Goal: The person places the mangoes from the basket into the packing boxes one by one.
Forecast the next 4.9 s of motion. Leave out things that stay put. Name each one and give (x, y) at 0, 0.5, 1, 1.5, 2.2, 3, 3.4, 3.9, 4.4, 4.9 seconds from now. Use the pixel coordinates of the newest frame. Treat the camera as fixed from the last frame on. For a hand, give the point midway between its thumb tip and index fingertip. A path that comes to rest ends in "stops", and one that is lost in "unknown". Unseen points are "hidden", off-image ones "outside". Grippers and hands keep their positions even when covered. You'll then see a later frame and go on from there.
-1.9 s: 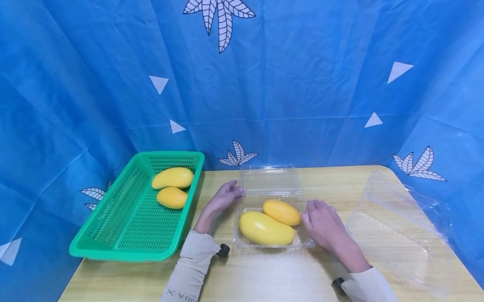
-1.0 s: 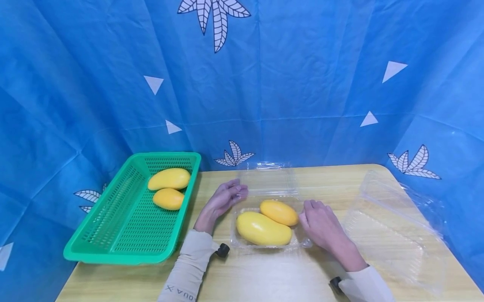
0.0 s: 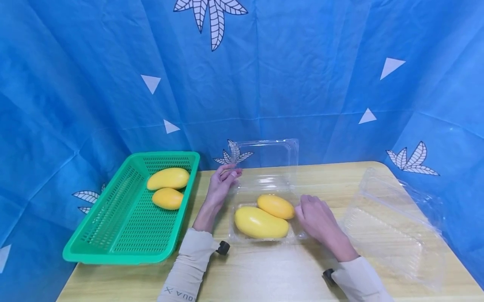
clear plastic clamshell box with two mangoes: (265, 207) (262, 202) (260, 195) (260, 190) stops
left hand: (233, 170) (230, 165) (228, 165) (229, 173) (235, 187) (234, 191) (235, 192) (235, 193) (247, 197) (275, 219)
right hand: (298, 209) (294, 203) (291, 195) (289, 187) (290, 182) (296, 184) (294, 187) (293, 194) stops

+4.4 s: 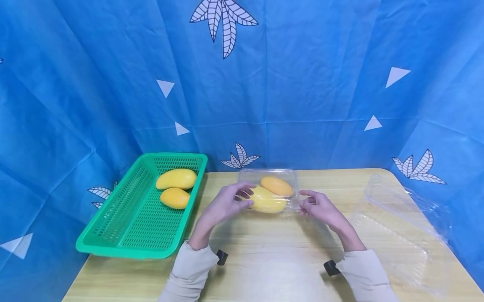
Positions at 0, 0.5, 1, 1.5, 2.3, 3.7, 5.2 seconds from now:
left hand: (253, 197) (279, 220) (289, 222) (288, 212) (294, 207) (297, 213) (238, 184)

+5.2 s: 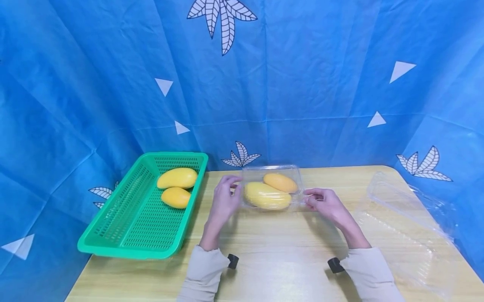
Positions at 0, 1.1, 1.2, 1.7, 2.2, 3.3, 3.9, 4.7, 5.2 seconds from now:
left hand: (239, 183) (238, 197) (238, 197) (237, 196) (237, 195) (238, 199) stops
right hand: (303, 196) (303, 197) (303, 196) (305, 199) (296, 217) (249, 214) (244, 208) (242, 204) (246, 208)

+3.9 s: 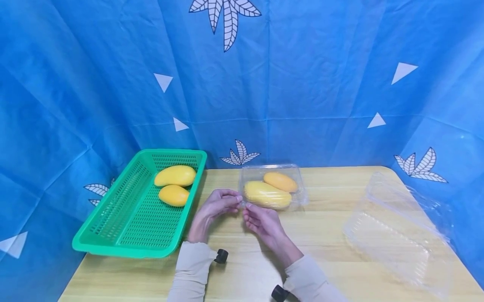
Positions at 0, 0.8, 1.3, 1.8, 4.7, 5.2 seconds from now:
clear plastic clamshell box with two mangoes: (272, 186) (273, 184) (272, 184) (273, 183) (292, 174) (299, 173)
left hand: (237, 199) (237, 197) (239, 197) (241, 198) (261, 187) (270, 185)
right hand: (243, 207) (242, 203) (246, 207) (274, 208) unknown

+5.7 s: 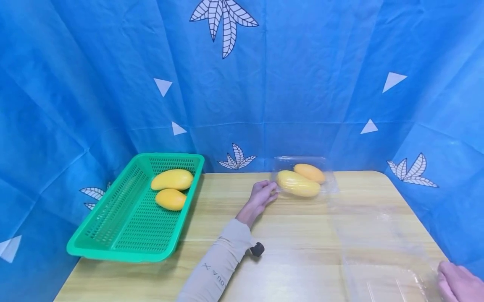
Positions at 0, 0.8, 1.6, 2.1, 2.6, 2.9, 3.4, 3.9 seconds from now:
clear plastic clamshell box with two mangoes: (303, 177) (329, 179) (344, 180) stops
empty clear plastic clamshell box: hidden (363, 257) (356, 257) (343, 254) (326, 252) (317, 253) (298, 246) (283, 237)
left hand: (274, 188) (302, 192) (313, 193) (299, 185) (283, 174) (268, 168) (220, 150) (185, 145)

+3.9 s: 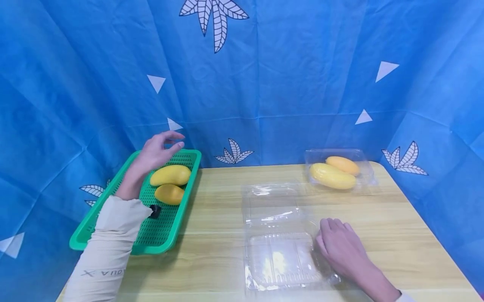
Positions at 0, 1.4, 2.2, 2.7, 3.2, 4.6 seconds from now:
empty clear plastic clamshell box: (278, 229) (269, 204) (271, 200) stops
large yellow mango: (171, 175) (171, 175) (172, 177) (170, 175) (169, 166) (180, 159)
left hand: (180, 142) (173, 166) (177, 176) (175, 174) (173, 164) (182, 150)
right hand: (321, 237) (302, 209) (300, 204) stops

